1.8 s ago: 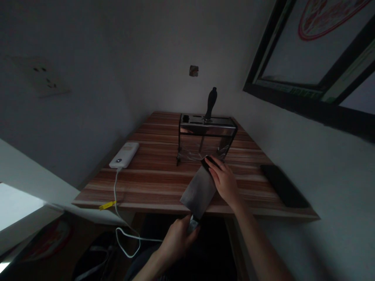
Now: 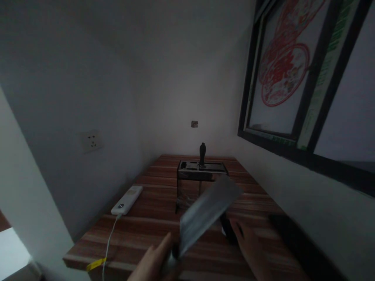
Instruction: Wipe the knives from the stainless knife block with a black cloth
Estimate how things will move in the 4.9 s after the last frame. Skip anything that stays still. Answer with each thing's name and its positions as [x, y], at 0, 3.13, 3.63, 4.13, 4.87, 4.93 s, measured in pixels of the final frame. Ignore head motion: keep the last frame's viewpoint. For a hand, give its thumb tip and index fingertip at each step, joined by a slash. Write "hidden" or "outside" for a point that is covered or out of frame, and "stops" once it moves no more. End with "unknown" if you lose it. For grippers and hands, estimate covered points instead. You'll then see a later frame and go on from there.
steel cleaver: [202, 216] hidden hidden [214, 157] [215, 175] [215, 176]
black cloth: [228, 228] [234, 234] stops

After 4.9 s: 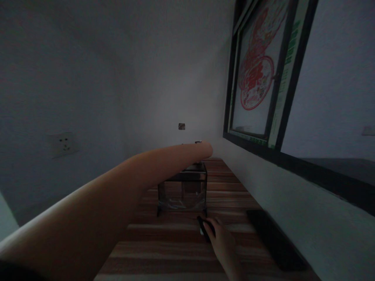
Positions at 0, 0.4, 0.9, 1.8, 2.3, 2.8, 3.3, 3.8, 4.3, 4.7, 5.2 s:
steel cleaver: [193, 176] [192, 177] [191, 177] [187, 178] [187, 178] [187, 178] [187, 178] [186, 181] [187, 181] [187, 180] [205, 178]
black cloth: [204, 229] [205, 230] [204, 230] [202, 226] [221, 231] [226, 245] stops
stainless knife block: [182, 188] [182, 188] [182, 188] [182, 188] [182, 188] [182, 188] [182, 188] [181, 185] [181, 186] [181, 186] [199, 184]
left hand: [197, 162]/[204, 161] [205, 164]/[208, 162] unknown
right hand: [206, 223]/[204, 221] [206, 223]/[205, 221] [205, 223]/[204, 221] [202, 225]/[199, 216] [214, 219]/[212, 216] [212, 228]/[212, 226] [198, 193]/[201, 184] [193, 190]/[192, 177] [194, 189]/[193, 176] [195, 188]/[194, 175] [214, 185]/[213, 176]

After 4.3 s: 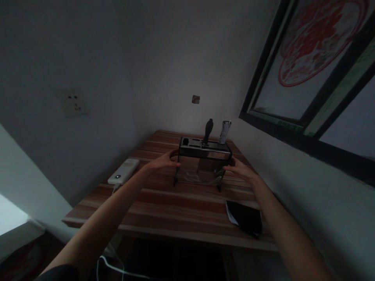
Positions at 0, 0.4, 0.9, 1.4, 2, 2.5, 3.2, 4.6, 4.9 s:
steel cleaver: [213, 158] [212, 158] [231, 158] [245, 161] [249, 162] stops
black cloth: [244, 218] [244, 218] [244, 218] [244, 218] [244, 218] [244, 218] [236, 209] stops
stainless knife block: [203, 162] [203, 162] [223, 163] [237, 165] [242, 166] [242, 167] [242, 168] [239, 167] [239, 167]
left hand: [180, 165]/[184, 150] [181, 164]/[182, 148] [202, 164]/[201, 148] [218, 166]/[215, 151] [221, 167]/[219, 152] [220, 174]/[217, 155] [220, 175]/[217, 158] [189, 168]/[194, 170] [189, 169]/[194, 170]
right hand: [223, 168]/[220, 154] [223, 167]/[221, 154] [246, 167]/[242, 157] [261, 170]/[258, 161] [264, 172]/[260, 163] [270, 179]/[273, 170] [241, 214]/[233, 203] [187, 170]/[183, 171] [188, 170]/[184, 171]

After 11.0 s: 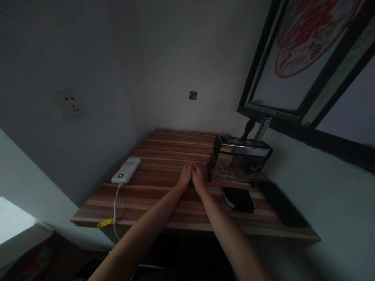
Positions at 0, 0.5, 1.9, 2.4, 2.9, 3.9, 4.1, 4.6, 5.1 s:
left hand: [191, 163]/[196, 165] [192, 163]/[196, 165] [192, 164]/[197, 165] [192, 164]/[197, 165] [193, 164]/[197, 165] [209, 156]/[207, 149] [219, 157]/[213, 144] [225, 156]/[222, 142] [225, 156]/[221, 142]
right hand: [190, 166]/[186, 165] [191, 166]/[186, 166] [191, 166]/[187, 166] [190, 166]/[186, 166] [191, 166]/[187, 167] [279, 160]/[282, 156] [270, 160]/[273, 148] [267, 161]/[262, 152] [265, 159]/[261, 153]

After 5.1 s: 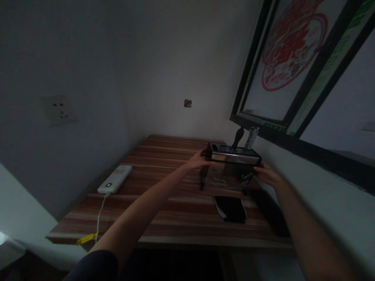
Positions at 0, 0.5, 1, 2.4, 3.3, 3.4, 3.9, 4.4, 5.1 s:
steel cleaver: [237, 164] [229, 156] [189, 143] [163, 151] stops
black cloth: [230, 209] [230, 209] [230, 209] [230, 209] [230, 209] [230, 210] [230, 212] [175, 197] [147, 192]
stainless knife block: [230, 168] [221, 161] [176, 148] [150, 156] stops
left hand: [214, 164]/[211, 150] [201, 155]/[201, 143] [156, 142]/[161, 134] [130, 151]/[134, 145] [210, 193]/[214, 190] [220, 199]/[220, 194] [222, 203]/[222, 197] [170, 186]/[173, 185] [142, 183]/[142, 179]
right hand: [252, 168]/[250, 161] [242, 160]/[240, 153] [197, 145]/[197, 137] [167, 153]/[170, 143] [229, 197]/[227, 193] [233, 200]/[230, 194] [233, 204]/[234, 201] [183, 189]/[182, 185] [157, 192]/[156, 188]

